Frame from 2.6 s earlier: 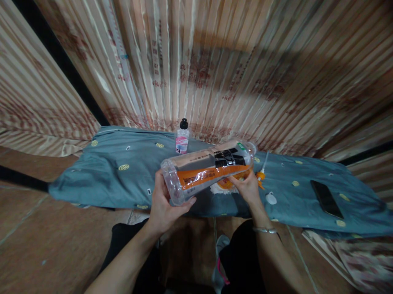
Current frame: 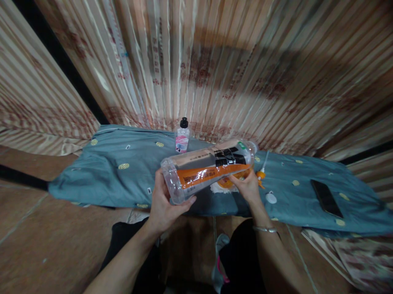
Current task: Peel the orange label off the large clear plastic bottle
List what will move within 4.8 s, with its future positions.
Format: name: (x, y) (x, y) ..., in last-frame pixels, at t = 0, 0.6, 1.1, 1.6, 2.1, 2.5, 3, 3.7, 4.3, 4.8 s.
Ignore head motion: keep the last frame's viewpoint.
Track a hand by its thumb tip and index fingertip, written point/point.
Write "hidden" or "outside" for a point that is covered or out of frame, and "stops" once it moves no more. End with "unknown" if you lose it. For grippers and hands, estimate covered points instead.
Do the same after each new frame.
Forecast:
large clear plastic bottle with orange label: (207, 168) (207, 168) (207, 168) (207, 169) (207, 169) (207, 171) (205, 170) (203, 175) (204, 169) (206, 168)
left hand: (195, 195)/(178, 171) (195, 195)/(178, 171) (195, 195)/(178, 171) (195, 194)/(179, 171) (194, 194)/(180, 173) (194, 196)/(179, 174) (191, 195)/(181, 185) (189, 202)/(182, 186) (191, 195)/(186, 181) (191, 193)/(189, 180)

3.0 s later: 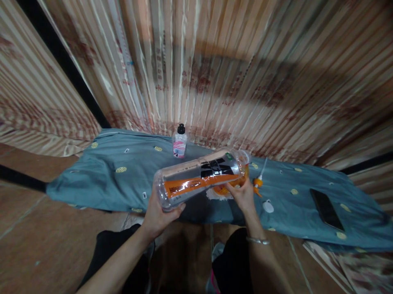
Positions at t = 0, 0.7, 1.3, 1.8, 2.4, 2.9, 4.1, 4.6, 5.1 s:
left hand: (184, 202)/(175, 191) (182, 209)/(177, 192) (184, 201)/(180, 188) (185, 200)/(184, 186) (183, 200)/(178, 185) (181, 202)/(177, 186) (181, 201)/(177, 187) stops

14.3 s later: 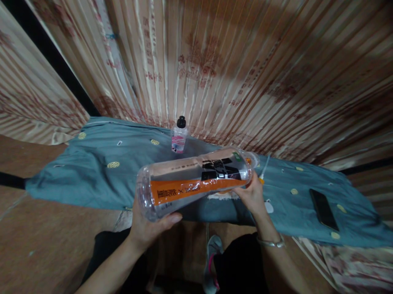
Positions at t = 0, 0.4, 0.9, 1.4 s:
left hand: (183, 212)/(165, 173) (180, 211)/(170, 187) stops

